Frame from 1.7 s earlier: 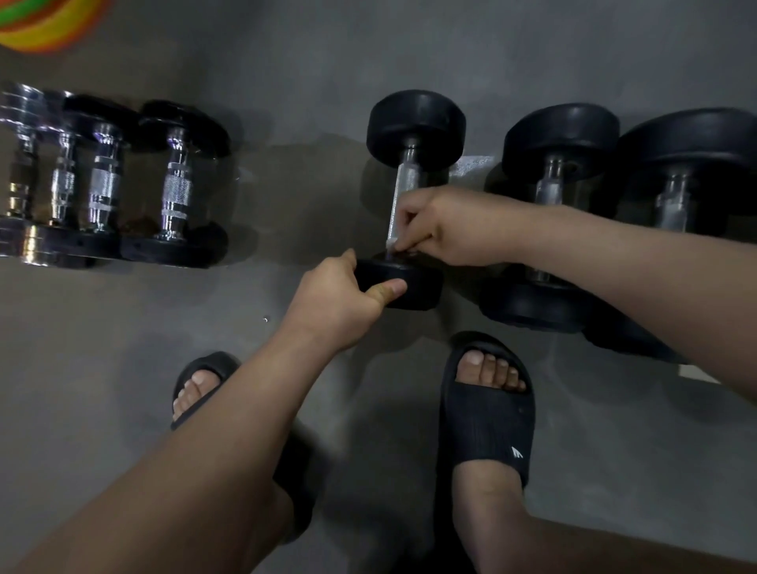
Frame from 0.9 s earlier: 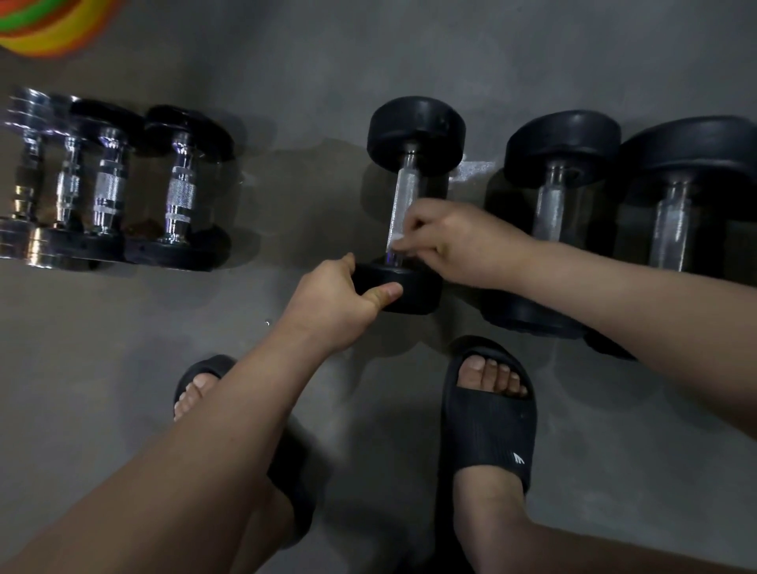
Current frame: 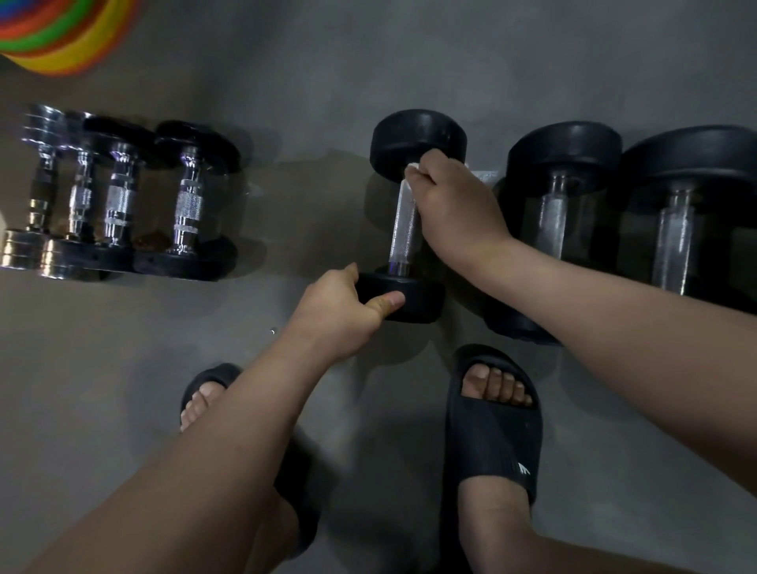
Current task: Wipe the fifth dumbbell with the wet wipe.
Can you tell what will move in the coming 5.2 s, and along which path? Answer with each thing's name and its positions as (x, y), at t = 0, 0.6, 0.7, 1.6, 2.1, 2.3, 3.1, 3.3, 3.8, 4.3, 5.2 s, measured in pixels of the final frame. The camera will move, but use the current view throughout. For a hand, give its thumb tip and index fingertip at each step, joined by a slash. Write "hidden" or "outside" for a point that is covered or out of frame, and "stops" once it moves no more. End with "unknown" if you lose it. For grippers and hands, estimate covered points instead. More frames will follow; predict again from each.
black dumbbell with steel handle: (406, 217) (399, 215) (400, 216) (380, 212) (379, 212) (380, 212) (386, 214) (385, 214) (379, 212) (373, 212) (365, 215)
small white wet wipe: (412, 169) (400, 213) (404, 190) (374, 232) (384, 212) (371, 256) (381, 193) (370, 230) (373, 243) (375, 195) (385, 188)
left hand: (408, 291)/(373, 287) (380, 290)/(359, 274) (382, 289)/(360, 271) (366, 285)/(352, 288) (364, 285)/(348, 285) (366, 285)/(349, 286) (385, 286)/(350, 289) (380, 286)/(351, 289) (365, 284)/(348, 286) (355, 282)/(350, 283) (344, 277)/(333, 286)
right hand: (415, 177)/(420, 194) (405, 219)/(405, 220) (406, 194)/(412, 200) (380, 237)/(378, 240) (379, 212)/(381, 214) (381, 266)/(372, 271) (406, 208)/(387, 198) (387, 239)/(365, 233) (376, 246)/(369, 246) (368, 204)/(394, 215) (389, 191)/(385, 189)

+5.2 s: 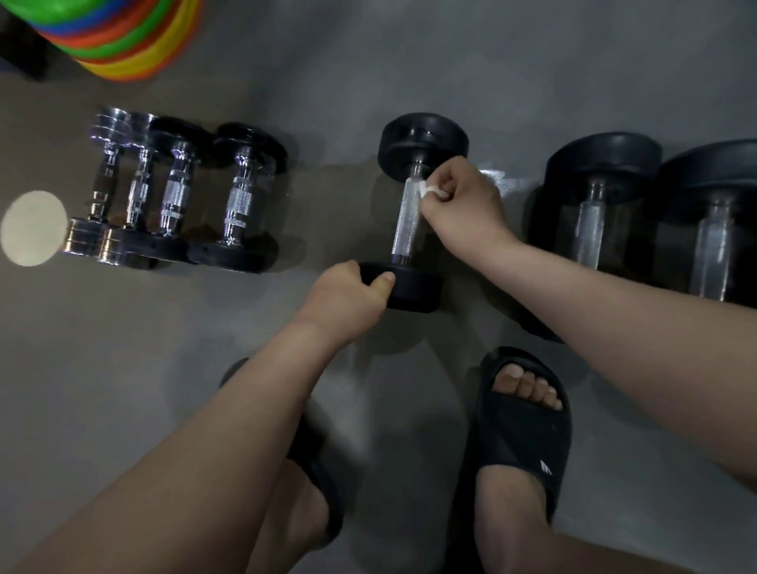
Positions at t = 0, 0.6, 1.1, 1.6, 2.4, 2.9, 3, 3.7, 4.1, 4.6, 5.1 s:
black dumbbell with steel handle: (409, 214) (400, 216) (397, 212) (396, 210) (400, 210) (399, 211) (400, 209) (398, 210) stops
small white wet wipe: (429, 189) (412, 216) (397, 202) (400, 181) (402, 172) (397, 192) (388, 231) (402, 183) (388, 226) (397, 181) (385, 236)
left hand: (387, 271)/(374, 280) (383, 274)/(366, 284) (380, 277)/(366, 280) (372, 277)/(366, 278) (392, 282)/(372, 279) (390, 281)/(371, 279) (390, 280)/(372, 278) (386, 279)/(373, 277) (381, 279)/(374, 276) (378, 278)/(371, 275) (373, 278)/(370, 274)
right hand: (432, 193)/(429, 191) (414, 227)/(408, 208) (402, 209)/(398, 199) (407, 183)/(407, 169) (412, 178)/(416, 183) (400, 193)/(398, 198) (392, 233)/(394, 236) (407, 185)/(406, 180) (399, 230)/(396, 228) (400, 185)/(411, 196) (391, 237)/(395, 245)

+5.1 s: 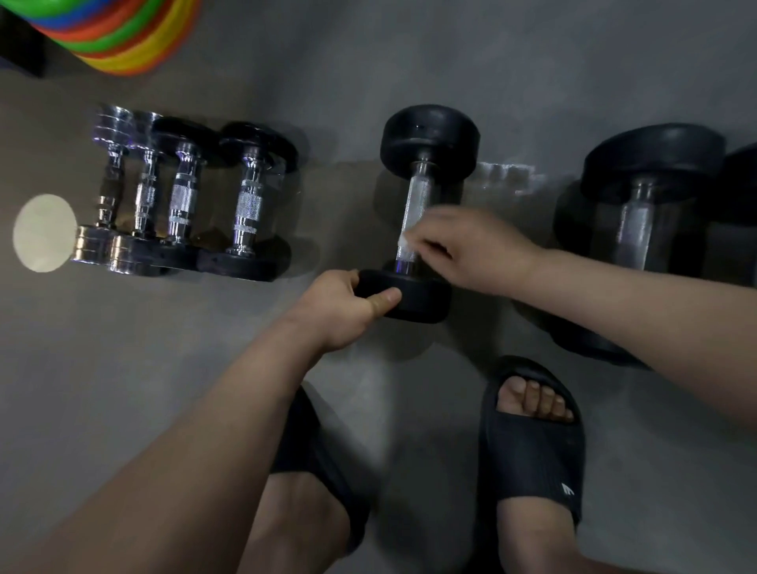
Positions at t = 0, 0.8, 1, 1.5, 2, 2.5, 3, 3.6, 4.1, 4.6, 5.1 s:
black dumbbell with steel handle: (415, 213) (414, 213) (411, 213) (405, 213) (393, 213) (393, 212) (391, 213) (390, 212) (387, 211) stops
small white wet wipe: (406, 246) (395, 255) (413, 256) (412, 258) (394, 203) (387, 233) (392, 180) (389, 177) (383, 214) (387, 199) (384, 184)
left hand: (394, 291)/(389, 285) (384, 291)/(385, 286) (377, 291)/(382, 286) (371, 288)/(375, 282) (398, 285)/(369, 303) (397, 283)/(364, 302) (396, 283)/(360, 306) (392, 282)/(364, 297) (389, 280)/(362, 296) (376, 279)/(365, 287) (369, 279)/(364, 284)
right hand: (413, 247)/(417, 255) (404, 265)/(388, 269) (426, 267)/(414, 272) (418, 266)/(407, 266) (392, 203)/(407, 214) (392, 239)/(400, 245) (405, 182)/(405, 177) (406, 183)/(403, 176) (385, 218)/(392, 224) (391, 206)/(394, 206) (392, 187)/(399, 194)

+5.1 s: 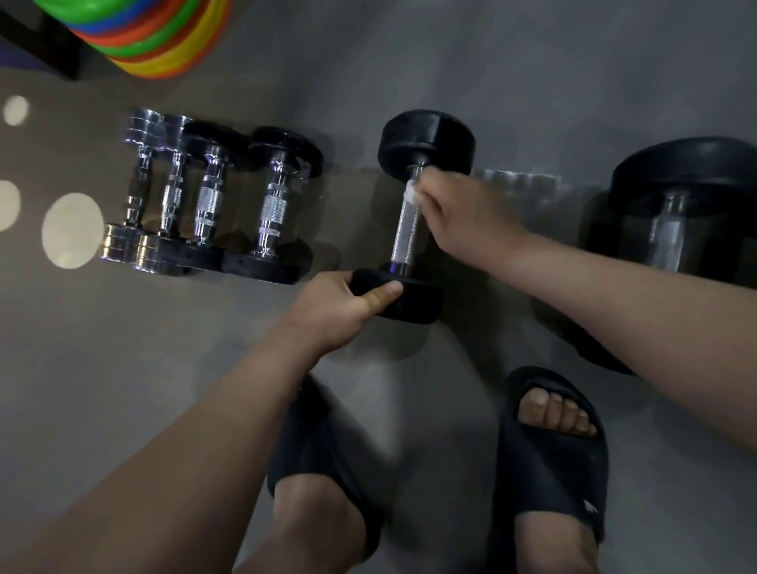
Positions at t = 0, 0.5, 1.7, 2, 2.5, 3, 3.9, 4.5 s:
black dumbbell with steel handle: (409, 218) (397, 219) (383, 216) (382, 216) (385, 215) (384, 214) (378, 213) (371, 211)
small white wet wipe: (412, 192) (386, 257) (387, 187) (392, 184) (389, 186) (391, 178) (382, 182) (366, 229)
left hand: (394, 285)/(388, 290) (386, 277)/(358, 299) (390, 285)/(351, 295) (388, 285)/(350, 293) (389, 283)/(350, 290) (384, 281)/(352, 289) (373, 280)/(349, 297) (348, 274)/(329, 276)
right hand: (420, 194)/(426, 201) (399, 265)/(389, 267) (392, 190)/(401, 196) (402, 192)/(403, 196) (399, 194)/(403, 193) (407, 188)/(405, 185) (388, 182)/(398, 191) (375, 237)/(378, 237)

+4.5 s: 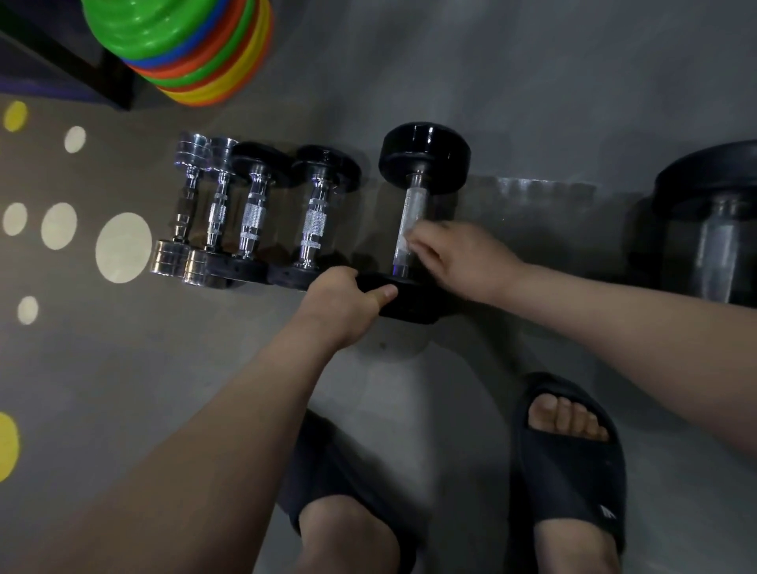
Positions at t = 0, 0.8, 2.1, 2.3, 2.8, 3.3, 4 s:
small white wet wipe: (407, 240) (389, 254) (394, 239) (397, 219) (397, 236) (410, 227) (407, 250)
left hand: (391, 284)/(370, 286) (391, 285)/(373, 294) (387, 285)/(370, 287) (387, 285)/(371, 288) (403, 286)/(368, 283) (423, 291)/(382, 298) (428, 292)/(385, 302)
right hand: (417, 248)/(418, 248) (394, 252)/(393, 256) (400, 240)/(398, 238) (403, 224)/(401, 223) (399, 237)/(404, 242) (422, 235)/(421, 230) (413, 251)/(400, 246)

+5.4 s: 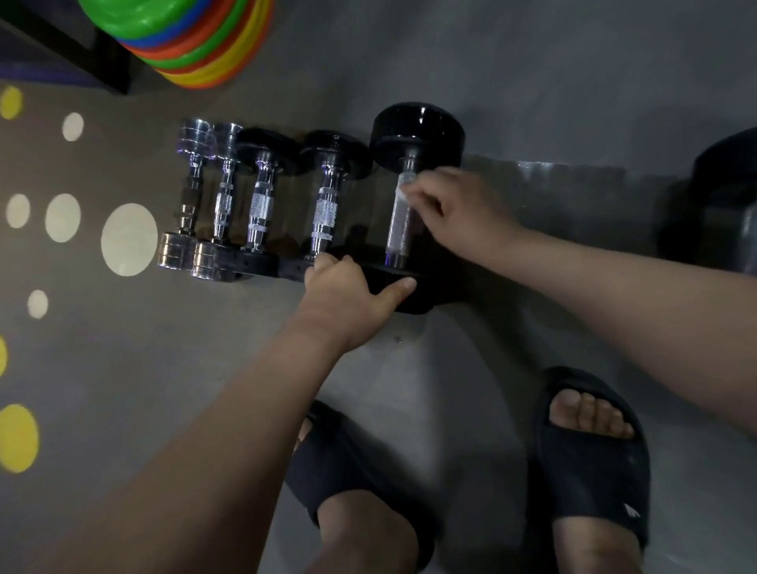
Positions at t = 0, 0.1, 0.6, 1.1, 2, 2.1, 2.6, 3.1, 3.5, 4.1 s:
small white wet wipe: (403, 189) (401, 195) (402, 170) (396, 221) (423, 188) (420, 211) (420, 185) (410, 244) (401, 260) (414, 259)
left hand: (408, 280)/(357, 280) (409, 281)/(358, 284) (410, 279)/(362, 296) stops
right hand: (410, 195)/(404, 192) (408, 205)/(402, 198) (421, 188)/(412, 162) (407, 231)/(404, 227) (427, 174)/(426, 194) (424, 195)/(421, 214) (421, 168)/(418, 186) (401, 241)/(419, 254) (392, 251)/(421, 253) (412, 260)/(416, 264)

